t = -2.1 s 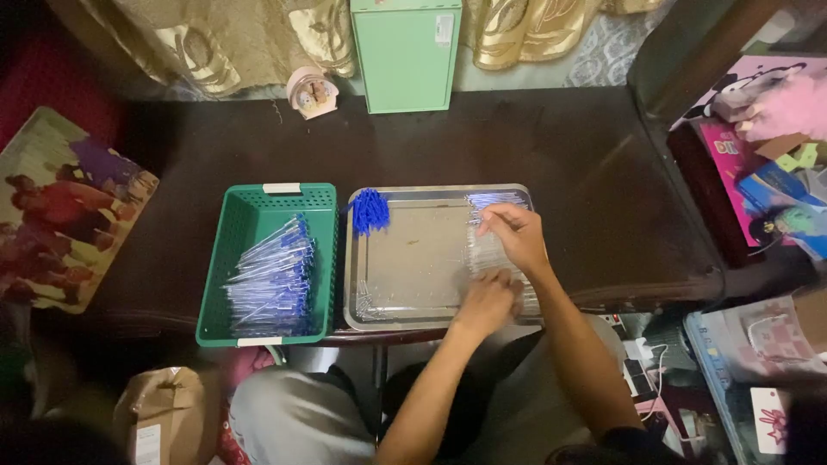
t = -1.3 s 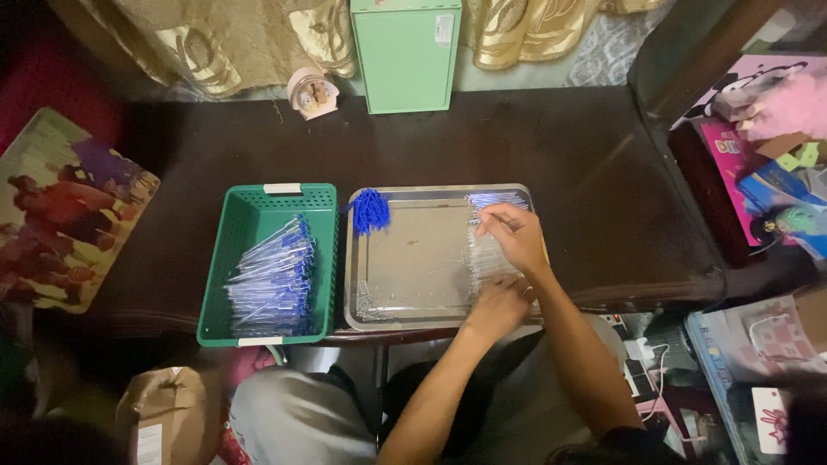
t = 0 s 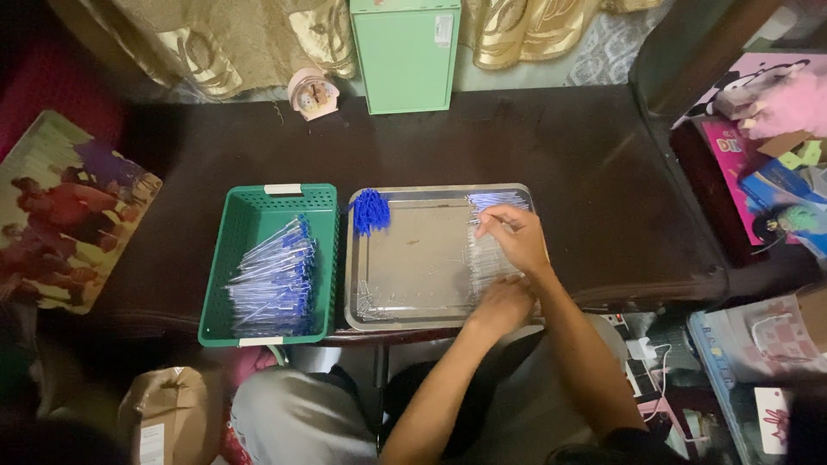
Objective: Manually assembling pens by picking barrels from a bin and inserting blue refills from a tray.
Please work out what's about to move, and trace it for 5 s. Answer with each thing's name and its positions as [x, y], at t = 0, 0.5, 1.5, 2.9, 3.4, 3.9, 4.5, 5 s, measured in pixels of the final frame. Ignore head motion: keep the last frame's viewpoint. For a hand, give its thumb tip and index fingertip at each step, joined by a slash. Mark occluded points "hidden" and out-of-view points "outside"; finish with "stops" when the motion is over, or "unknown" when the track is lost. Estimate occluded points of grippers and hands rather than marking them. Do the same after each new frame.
small clear pen tip: hidden hidden hidden hidden hidden hidden [440, 257] [423, 265]
left hand: [526, 303]/[524, 303] [537, 317]/[531, 311] [531, 308]/[526, 312] [502, 293]/[500, 276] [403, 285]/[400, 277] [398, 282]/[401, 276] [410, 284]/[417, 276] [413, 284]/[416, 275]
right hand: [484, 219]/[478, 218] [483, 220]/[478, 219] [482, 219]/[476, 220] [490, 217]/[485, 216] [455, 248]/[450, 239] [454, 269]/[452, 258] [442, 258]/[442, 257] [430, 258]/[424, 253]

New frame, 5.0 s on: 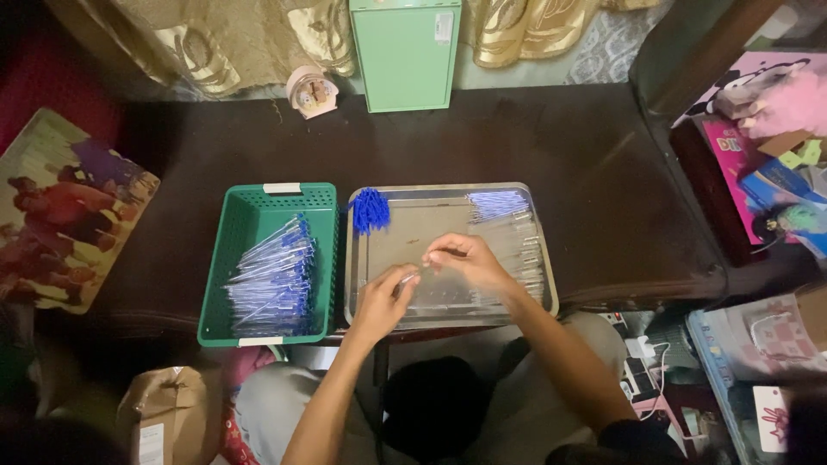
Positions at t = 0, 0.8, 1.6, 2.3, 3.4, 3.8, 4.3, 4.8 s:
blue ink refill: hidden hidden hidden hidden [468, 216] [447, 262] [443, 265] [442, 268]
right hand: [432, 256]/[426, 251] [417, 271]/[411, 262] [488, 207]/[485, 197] [499, 206]/[497, 204] [473, 225]/[469, 219] [446, 268]/[443, 264] [441, 274]/[436, 269] [439, 277]/[431, 267]

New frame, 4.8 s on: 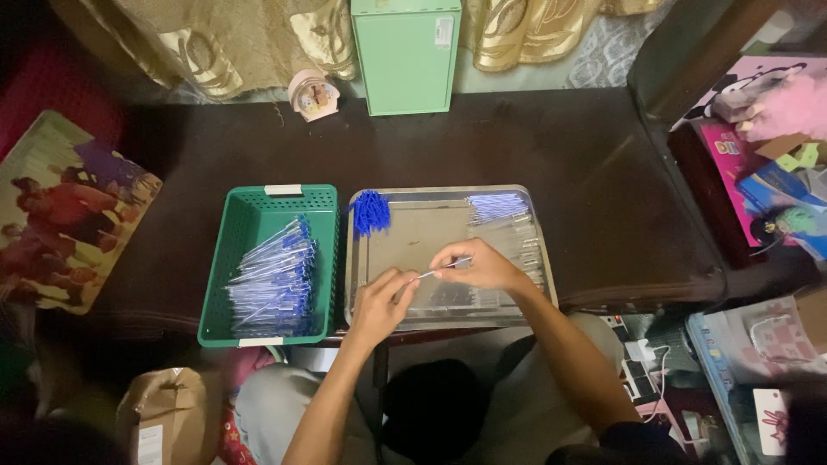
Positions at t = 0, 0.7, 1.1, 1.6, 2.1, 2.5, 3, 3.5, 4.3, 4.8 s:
blue ink refill: [441, 269] [400, 284] hidden hidden hidden hidden hidden hidden hidden hidden
blue pen cap: hidden hidden hidden hidden hidden [384, 201] [404, 193] [415, 252] [419, 259] [415, 265]
left hand: [417, 282]/[420, 278] [413, 280]/[416, 274] [411, 278]/[415, 272] [410, 280]/[414, 274] [409, 281]/[415, 276] [408, 283]/[413, 277] [402, 278]/[405, 272] stops
right hand: [438, 277]/[430, 268] [440, 270]/[429, 262] [426, 246]/[419, 244] [392, 208]/[393, 200] [385, 205]/[391, 199] [385, 205]/[391, 200] [400, 203]/[402, 192] [413, 254]/[414, 242] [415, 261]/[416, 254] [413, 266]/[414, 253]

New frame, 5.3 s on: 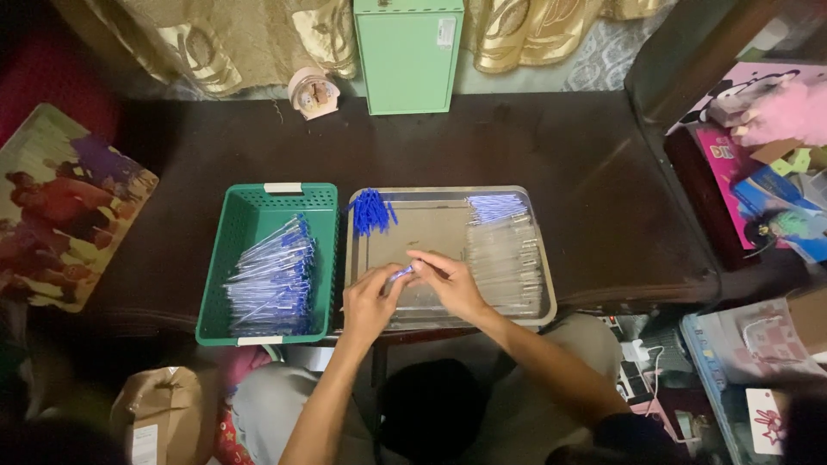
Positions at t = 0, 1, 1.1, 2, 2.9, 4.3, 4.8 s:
clear pen barrel: [386, 282] [386, 285] [386, 285] [257, 282] hidden [259, 307] [259, 307]
blue pen cap: [406, 271] [401, 277] [401, 277] hidden hidden [274, 294] [274, 294]
left hand: [405, 278]/[403, 271] [406, 279]/[401, 280] [408, 279]/[401, 279] [271, 288]/[282, 278] [266, 300]/[277, 292] [524, 290]/[520, 281] [519, 293]/[513, 289]
right hand: [413, 264]/[405, 253] [412, 276]/[399, 261] [414, 276]/[403, 261] [432, 254]/[423, 238] [488, 220]/[485, 196] [501, 206]/[500, 194] [497, 208]/[493, 198]

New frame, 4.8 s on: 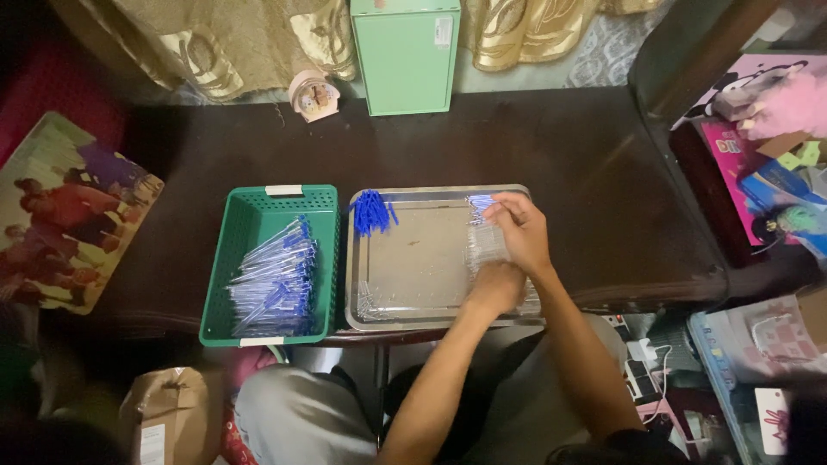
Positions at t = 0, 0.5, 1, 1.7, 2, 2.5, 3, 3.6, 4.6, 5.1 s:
clear pen barrel: hidden [489, 263] [413, 280] [376, 273] [375, 274] [368, 273] [367, 274] [376, 280] [390, 284] [391, 285]
small clear pen tip: hidden hidden hidden hidden hidden hidden [399, 305] [413, 264] [415, 271] [415, 272]
left hand: [519, 291]/[513, 288] [498, 280]/[497, 275] [411, 284]/[428, 274] [390, 269]/[396, 257] [388, 271]/[394, 259] [380, 269]/[385, 260] [377, 272]/[383, 262] [386, 278]/[398, 270] [401, 281]/[414, 276] [403, 281]/[415, 277]
right hand: [495, 207]/[491, 196] [497, 211]/[492, 200] [448, 262]/[438, 242] [401, 317]/[401, 300] [399, 316]/[402, 304] [399, 312]/[399, 306] [400, 306]/[403, 304] [423, 271]/[421, 266] [426, 268]/[421, 258] [431, 261]/[424, 247]

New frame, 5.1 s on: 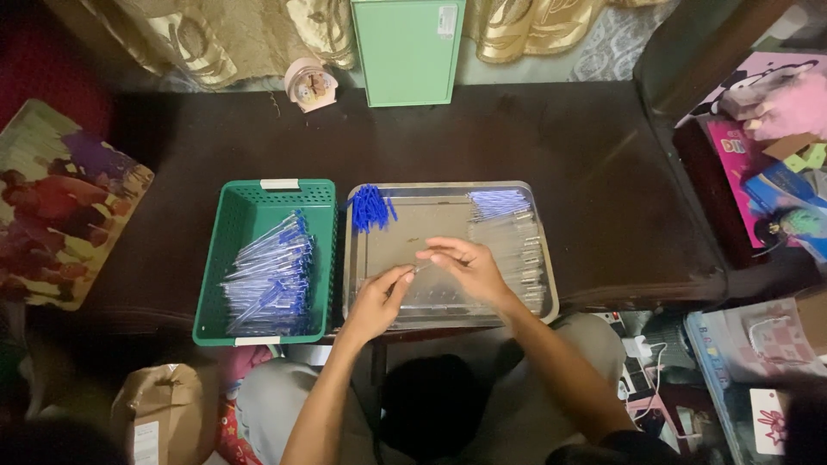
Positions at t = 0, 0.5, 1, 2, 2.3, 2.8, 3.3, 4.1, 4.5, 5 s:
clear pen barrel: [393, 282] [392, 282] [381, 277] [370, 272] [376, 276] [384, 280] [385, 284] [381, 279] stops
small clear pen tip: [417, 269] [415, 269] [402, 262] hidden hidden hidden hidden hidden hidden hidden
blue ink refill: hidden hidden hidden [496, 198] [455, 231] [432, 263] [430, 266] [385, 276] stops
left hand: [405, 278]/[418, 273] [406, 275]/[417, 271] [393, 271]/[403, 265] [387, 269]/[389, 256] [391, 273]/[400, 257] [405, 279]/[412, 267] [406, 281]/[413, 268] [399, 275]/[407, 263] [397, 273]/[402, 263] [393, 273]/[397, 267]
right hand: [434, 257]/[427, 243] [431, 260]/[425, 238] [496, 199]/[493, 189] [496, 204]/[497, 195] [461, 238]/[458, 232] [439, 266]/[437, 264] [436, 269]/[429, 259] [430, 257]/[421, 248] [408, 221]/[404, 216] [395, 210]/[396, 207]

